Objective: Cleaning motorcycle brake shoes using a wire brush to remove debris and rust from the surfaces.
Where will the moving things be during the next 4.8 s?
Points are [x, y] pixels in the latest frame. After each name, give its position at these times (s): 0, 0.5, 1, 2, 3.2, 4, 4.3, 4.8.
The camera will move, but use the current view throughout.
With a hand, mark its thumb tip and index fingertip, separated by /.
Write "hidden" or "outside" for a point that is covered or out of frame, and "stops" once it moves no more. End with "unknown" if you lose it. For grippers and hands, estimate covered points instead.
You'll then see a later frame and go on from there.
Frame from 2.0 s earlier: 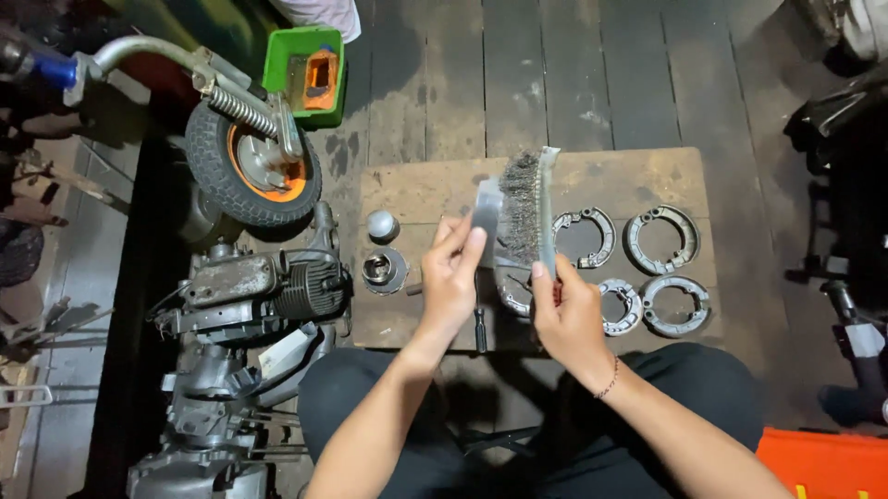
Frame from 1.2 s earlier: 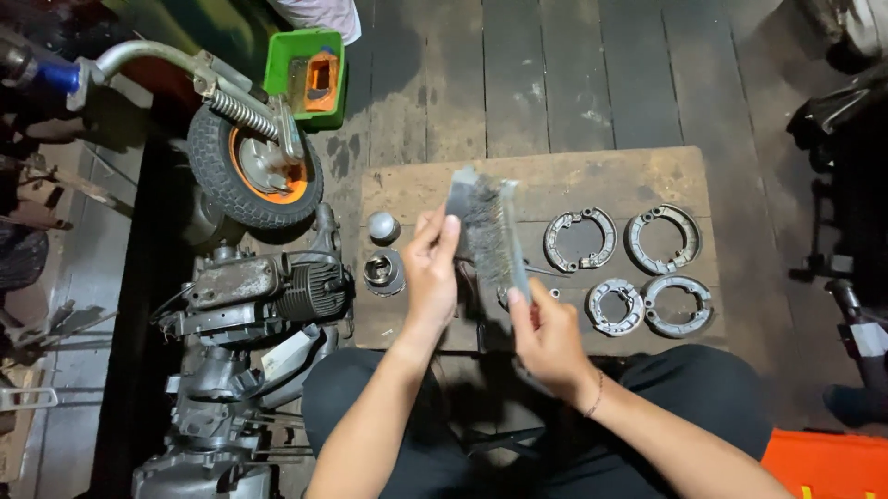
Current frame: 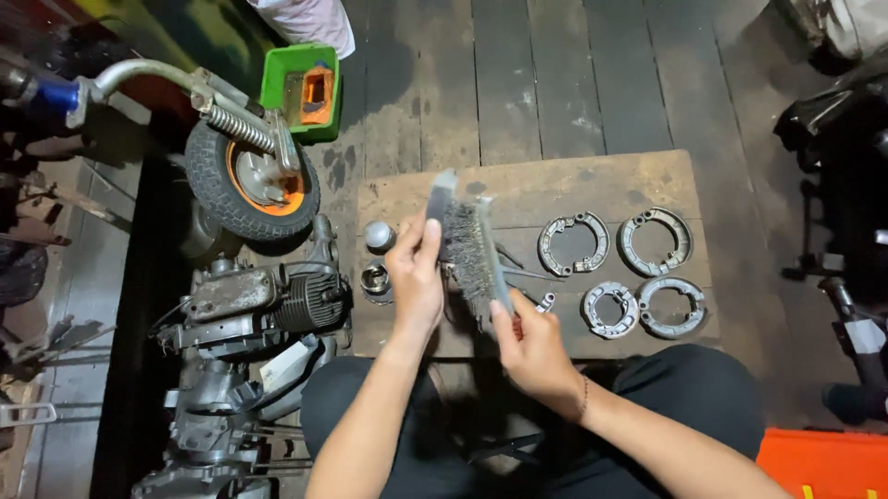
curved gray brake shoe: [440, 212] [472, 228] [447, 218] [447, 218] [465, 223] [454, 218] [449, 219] [470, 228]
wire brush: [483, 263] [518, 233] [486, 251] [485, 254] [510, 233] [493, 250] [486, 254] [515, 231]
left hand: [437, 224]/[433, 198] [467, 234]/[462, 213] [445, 223]/[441, 209] [441, 213]/[434, 201] [458, 232]/[454, 211] [450, 222]/[455, 202] [448, 225]/[453, 204] [462, 235]/[464, 215]
right hand: [492, 306]/[493, 328] [519, 281]/[518, 306] [501, 293]/[498, 312] [497, 297]/[498, 321] [513, 276]/[512, 304] [506, 288]/[511, 314] [502, 293]/[508, 318] [518, 273]/[519, 298]

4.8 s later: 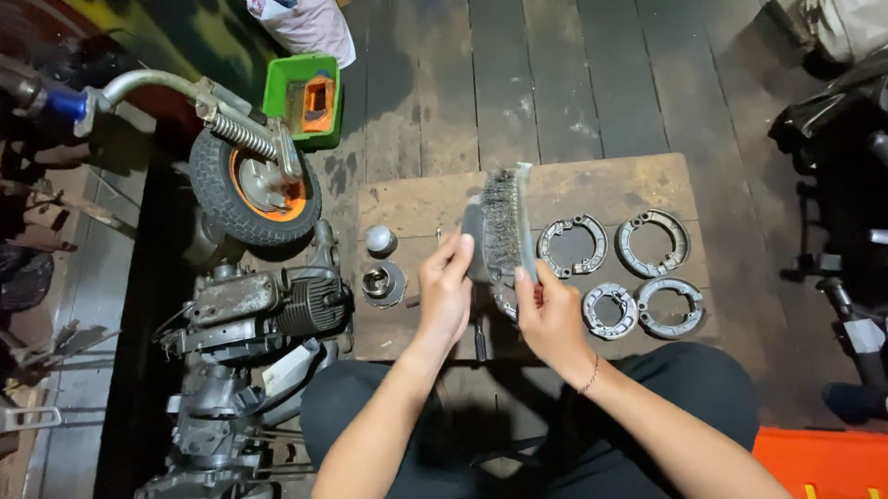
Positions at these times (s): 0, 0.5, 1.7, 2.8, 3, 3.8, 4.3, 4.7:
curved gray brake shoe: [472, 229] [457, 224] [466, 235] [463, 238] [490, 245] [491, 235] [468, 227] [490, 238]
wire brush: [516, 231] [495, 252] [550, 214] [491, 259] [525, 226] [530, 234] [548, 221] [533, 233]
left hand: [464, 236]/[466, 216] [452, 231]/[456, 211] [448, 229]/[466, 221] [462, 242]/[473, 230] [483, 241]/[492, 235] [485, 244]/[481, 220] [459, 233]/[454, 209] [487, 248]/[482, 223]
right hand: [520, 273]/[521, 298] [509, 287]/[514, 311] [551, 260]/[544, 287] [513, 293]/[527, 313] [534, 260]/[543, 283] [530, 270]/[515, 294] [548, 262]/[529, 285] [534, 272]/[519, 295]

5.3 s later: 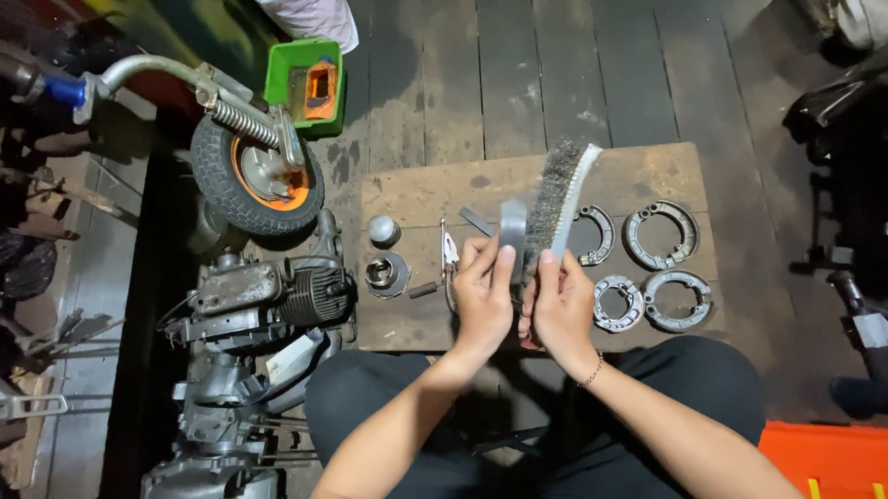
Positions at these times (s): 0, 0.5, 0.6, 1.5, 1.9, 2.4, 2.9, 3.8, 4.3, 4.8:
curved gray brake shoe: [512, 236] [503, 233] [518, 241] [486, 222] [475, 224] [451, 221] [396, 212] [427, 212] [459, 223] [479, 234]
wire brush: [558, 215] [548, 222] [563, 214] [528, 228] [507, 239] [482, 256] [485, 281] [484, 274] [501, 257] [522, 236]
left hand: [510, 252]/[504, 226] [499, 247]/[495, 219] [516, 256]/[513, 232] [483, 233]/[477, 205] [473, 233]/[478, 214] [445, 236]/[449, 216] [374, 208]/[391, 196] [412, 210]/[424, 205] [448, 229]/[459, 211] [472, 236]/[476, 215]
right hand: [552, 255]/[532, 277] [541, 261]/[523, 284] [556, 253]/[534, 273] [525, 266]/[514, 291] [520, 272]/[526, 299] [514, 287]/[533, 310] [533, 300]/[554, 321] [521, 307]/[541, 329] [525, 291]/[540, 314] [536, 273]/[543, 300]

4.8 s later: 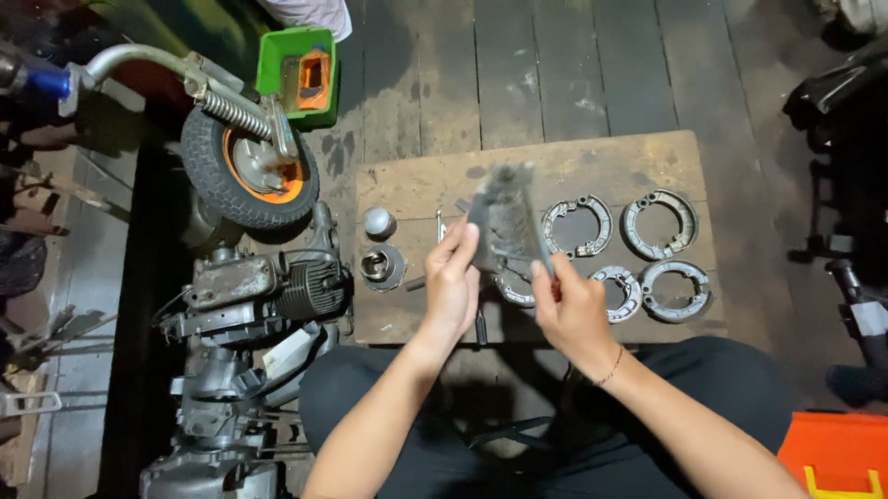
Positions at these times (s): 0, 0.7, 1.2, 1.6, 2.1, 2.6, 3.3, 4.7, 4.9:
curved gray brake shoe: [480, 223] [497, 222] [504, 226] [519, 235] [525, 236] [526, 240] [530, 240] [498, 223] [503, 225]
wire brush: [524, 226] [541, 221] [546, 232] [559, 225] [566, 223] [568, 222] [575, 222] [539, 239] [545, 229]
left hand: [473, 226]/[476, 204] [495, 233]/[491, 207] [499, 239]/[493, 212] [510, 250]/[505, 220] [520, 250]/[517, 223] [521, 257]/[519, 229] [523, 257]/[522, 228] [492, 234]/[490, 210] [500, 228]/[494, 208]
right hand: [538, 264]/[546, 291] [542, 264]/[535, 295] [545, 270]/[533, 301] [556, 262]/[537, 290] [562, 264]/[541, 286] [566, 257]/[544, 281] [571, 257]/[547, 281] [541, 280]/[525, 306] [543, 270]/[530, 296]

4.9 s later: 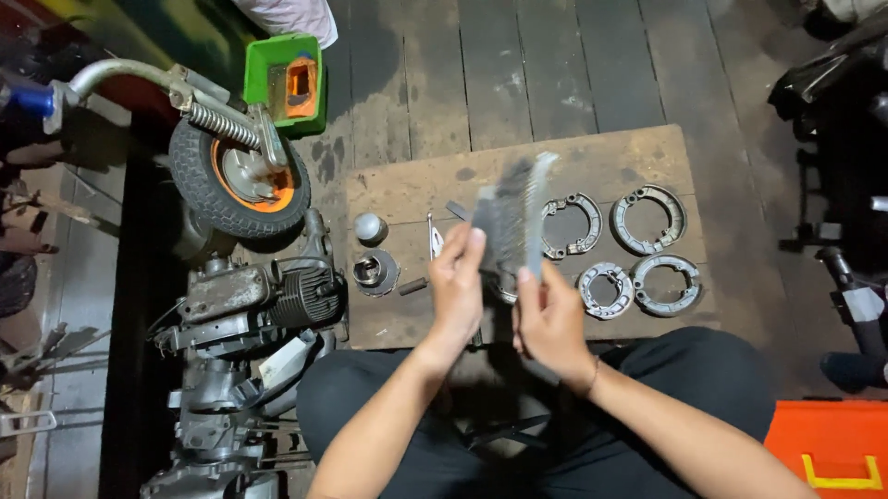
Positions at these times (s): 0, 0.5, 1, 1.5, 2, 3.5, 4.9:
curved gray brake shoe: [484, 225] [459, 220] [422, 209] [420, 211] [397, 202] [416, 209] [391, 205]
wire brush: [526, 226] [494, 233] [467, 255] [470, 262] [466, 259] [474, 270] [467, 270]
left hand: [481, 228]/[475, 208] [457, 220]/[462, 198] [406, 217]/[415, 200] [403, 216]/[418, 204] [381, 207]/[399, 199] [399, 210]/[410, 204] [370, 208]/[388, 198]
right hand: [525, 267]/[514, 294] [512, 270]/[523, 297] [504, 287]/[523, 310] [508, 282]/[520, 293] [511, 286]/[525, 297] [516, 290]/[524, 294] [512, 293]/[529, 305]

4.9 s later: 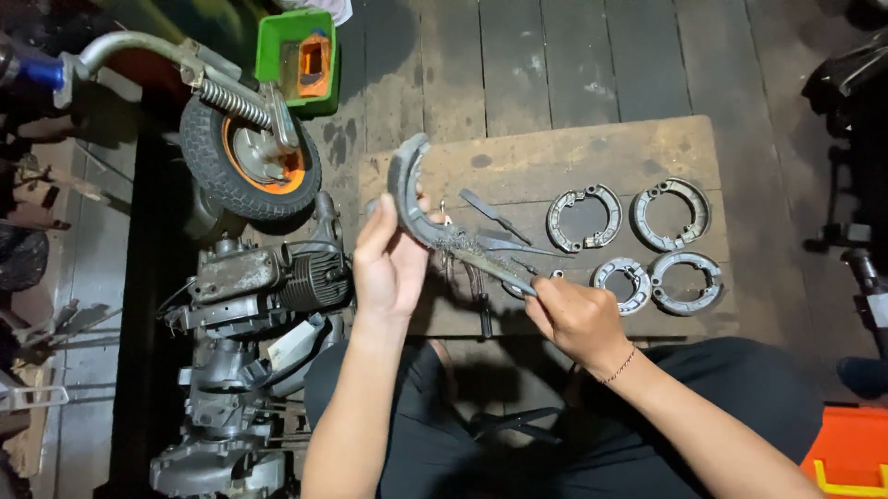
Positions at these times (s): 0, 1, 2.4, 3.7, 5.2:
curved gray brake shoe: [405, 193] [406, 192] [479, 215] [466, 212] [481, 215]
wire brush: [481, 262] [487, 263] [526, 225] [527, 232] [525, 217]
left hand: [383, 196]/[402, 185] [386, 193]/[407, 184] [470, 220]/[475, 198] [449, 213]/[465, 203] [466, 218]/[478, 200]
right hand: [528, 288]/[545, 301] [533, 286]/[542, 299] [551, 261]/[559, 288] [554, 267]/[569, 293] [552, 259]/[566, 284]

